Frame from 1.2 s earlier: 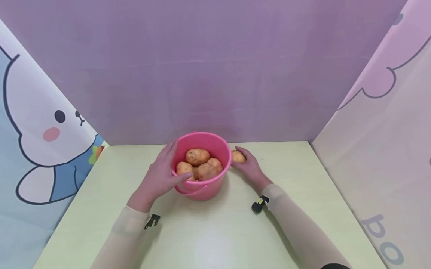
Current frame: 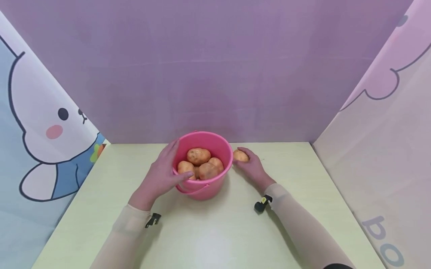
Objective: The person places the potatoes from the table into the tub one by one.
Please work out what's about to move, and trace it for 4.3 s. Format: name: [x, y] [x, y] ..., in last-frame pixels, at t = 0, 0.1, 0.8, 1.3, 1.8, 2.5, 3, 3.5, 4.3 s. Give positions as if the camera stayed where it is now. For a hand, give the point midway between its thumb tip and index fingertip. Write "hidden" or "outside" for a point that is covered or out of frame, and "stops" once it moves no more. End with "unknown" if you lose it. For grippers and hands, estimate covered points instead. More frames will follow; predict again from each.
light brown potato: hidden [241, 156] [244, 153] [245, 148] [246, 141] [240, 137] [234, 137] [228, 138] [217, 139]

